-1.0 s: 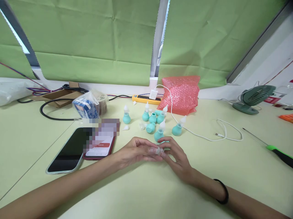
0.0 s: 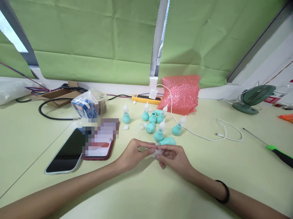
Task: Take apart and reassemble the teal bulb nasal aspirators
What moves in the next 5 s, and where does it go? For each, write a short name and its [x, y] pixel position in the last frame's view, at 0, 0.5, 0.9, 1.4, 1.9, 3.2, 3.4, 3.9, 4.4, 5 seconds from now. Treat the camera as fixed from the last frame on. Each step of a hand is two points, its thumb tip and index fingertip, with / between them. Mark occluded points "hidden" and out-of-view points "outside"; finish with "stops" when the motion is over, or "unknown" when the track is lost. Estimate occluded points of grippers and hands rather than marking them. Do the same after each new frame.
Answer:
teal rubber bulb: [151, 128] [151, 128] [151, 128] [151, 128] [151, 128] [151, 128] [151, 128] [151, 128] [151, 128] [140, 160]
clear plastic connector: [157, 152] [157, 153] [158, 152] [158, 153] [158, 152] [156, 162] [158, 161] [158, 162] [159, 155] [159, 153]
teal nasal aspirator with white tip: [160, 134] [160, 134] [160, 134] [160, 134] [160, 134] [160, 134] [160, 134] [160, 134] [160, 134] [168, 137]
left hand: [157, 149]/[162, 148] [150, 156]/[163, 147] [157, 154]/[167, 150] [157, 156]/[165, 151] [154, 157]/[161, 152] [156, 165]/[159, 165] [159, 164]/[161, 163] [159, 153]/[158, 162] [149, 132]/[151, 129] [138, 166]/[143, 152]
right hand: [156, 156]/[154, 151] [157, 155]/[155, 153] [158, 156]/[154, 150] [158, 157]/[154, 150] [158, 156]/[155, 152] [156, 168]/[151, 160] [157, 164]/[153, 157] [157, 165]/[155, 159] [159, 158]/[157, 154] [159, 156]/[158, 151]

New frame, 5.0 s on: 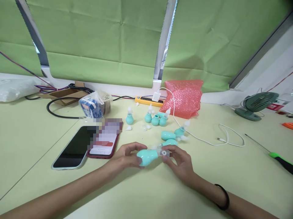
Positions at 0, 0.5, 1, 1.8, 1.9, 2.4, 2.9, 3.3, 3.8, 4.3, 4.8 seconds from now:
teal rubber bulb: [146, 158] [141, 163] [143, 166] [149, 162] [152, 163] [163, 173] [167, 172] [171, 166] [174, 167] [173, 168] [172, 168]
clear plastic connector: [164, 153] [158, 164] [158, 163] [163, 156] [166, 156] [170, 155] [161, 158] [159, 160] [160, 161] [159, 161] [158, 162]
white nozzle tip: [129, 128] [129, 128] [129, 128] [129, 128] [129, 128] [132, 131] [137, 135] [141, 138] [150, 159] stops
left hand: [145, 163]/[149, 150] [150, 169]/[151, 157] [151, 169]/[152, 161] [151, 169]/[153, 151] [153, 171]/[155, 151] [143, 139]/[144, 132] [131, 131]/[132, 133] [142, 141]/[144, 136] [153, 165]/[157, 159] [155, 164]/[157, 163] [153, 166]/[156, 164]
right hand: [164, 155]/[162, 150] [160, 168]/[156, 161] [158, 168]/[155, 163] [160, 160]/[158, 158] [161, 161]/[158, 160] [168, 164]/[162, 156] [161, 168]/[157, 164] [159, 168]/[159, 159] [163, 164]/[163, 156] [162, 167]/[162, 158] [160, 169]/[159, 159]

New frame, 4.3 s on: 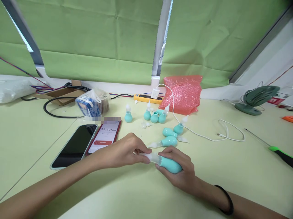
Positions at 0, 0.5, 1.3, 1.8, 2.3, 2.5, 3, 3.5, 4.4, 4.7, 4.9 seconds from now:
teal rubber bulb: [171, 165] [170, 165] [170, 160] [144, 110] [135, 113] stops
clear plastic connector: [156, 159] [155, 160] [159, 155] [140, 101] [136, 106] stops
white nozzle tip: [148, 156] [147, 157] [151, 151] [137, 96] [137, 103] stops
clear plastic connector: [144, 125] [144, 125] [144, 125] [144, 125] [144, 125] [144, 125] hidden hidden [151, 156] [145, 157] [142, 158]
left hand: [152, 162]/[154, 160] [150, 164]/[154, 161] [157, 157]/[161, 151] [142, 101]/[142, 97] [136, 106]/[139, 103] [135, 104]/[137, 102] [149, 125]/[152, 124] [144, 127]/[150, 124] [153, 155]/[154, 158] [153, 158]/[152, 157] [151, 158]/[148, 157]
right hand: [159, 165]/[159, 156] [157, 167]/[156, 157] [157, 163]/[158, 154] [159, 161]/[160, 147] [161, 160]/[160, 150] [160, 160]/[159, 151] [159, 160]/[158, 153] [159, 161]/[157, 156] [156, 164]/[154, 156] [153, 162]/[149, 161] [150, 160]/[146, 161]

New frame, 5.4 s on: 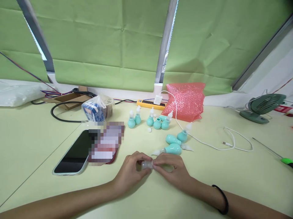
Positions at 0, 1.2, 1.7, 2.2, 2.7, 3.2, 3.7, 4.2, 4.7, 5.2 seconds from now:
clear plastic connector: [147, 165] [153, 164] [154, 160] stops
left hand: [150, 170]/[152, 161] [154, 167]/[155, 161] stops

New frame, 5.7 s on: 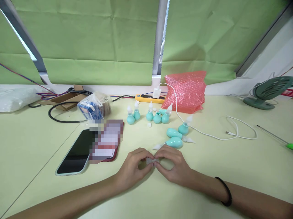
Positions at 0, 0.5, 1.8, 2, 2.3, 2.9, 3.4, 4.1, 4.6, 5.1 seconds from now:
teal rubber bulb: [157, 118] [157, 118] [157, 118] [157, 118] [157, 118] [157, 118] [157, 118] [153, 122] [145, 138] [148, 140]
clear plastic connector: [150, 161] [151, 161] [153, 159] [152, 160] [152, 159] [147, 153] [148, 156] [147, 158] [135, 145] [138, 151]
teal nasal aspirator with white tip: [150, 114] [150, 114] [150, 114] [150, 114] [150, 114] [150, 114] [150, 114] [144, 113] [139, 105] [139, 105]
left hand: [153, 164]/[156, 163] [152, 163]/[152, 161] [149, 164]/[152, 164] [150, 166]/[154, 159] [151, 166]/[155, 158] [149, 153]/[151, 150] [150, 158]/[151, 154] [150, 161]/[151, 157] [137, 145]/[139, 140] [139, 153]/[135, 153]
right hand: [157, 162]/[155, 162] [157, 162]/[154, 162] [156, 165]/[153, 156] [156, 166]/[153, 157] [156, 165]/[153, 157] [165, 149]/[162, 142] [164, 140]/[162, 136] [154, 128]/[150, 127] [144, 144]/[137, 134] [146, 146]/[142, 138]

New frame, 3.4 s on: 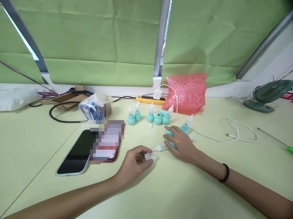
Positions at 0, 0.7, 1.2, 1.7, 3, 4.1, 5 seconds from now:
teal rubber bulb: [158, 119] [155, 123] [147, 139] [150, 142] [143, 172] [150, 153] [152, 155]
clear plastic connector: [150, 157] [149, 159] [138, 146] [141, 152] [133, 144] [140, 146] [144, 151]
teal nasal aspirator with white tip: [151, 115] [147, 114] [143, 106] stops
teal nasal aspirator with white tip: [171, 145] [171, 145] [176, 143] [173, 147] [171, 148] [171, 148] [175, 154]
left hand: [153, 160]/[153, 155] [152, 162]/[153, 158] [140, 146]/[142, 141] [142, 154]/[138, 154] [136, 144]/[135, 141] [144, 150]/[144, 142] [146, 153]/[150, 148]
right hand: [166, 142]/[164, 137] [156, 129]/[152, 129] [146, 145]/[140, 135] [148, 147]/[145, 139] [145, 173]/[139, 172] [145, 155]/[149, 156] [145, 158]/[142, 157]

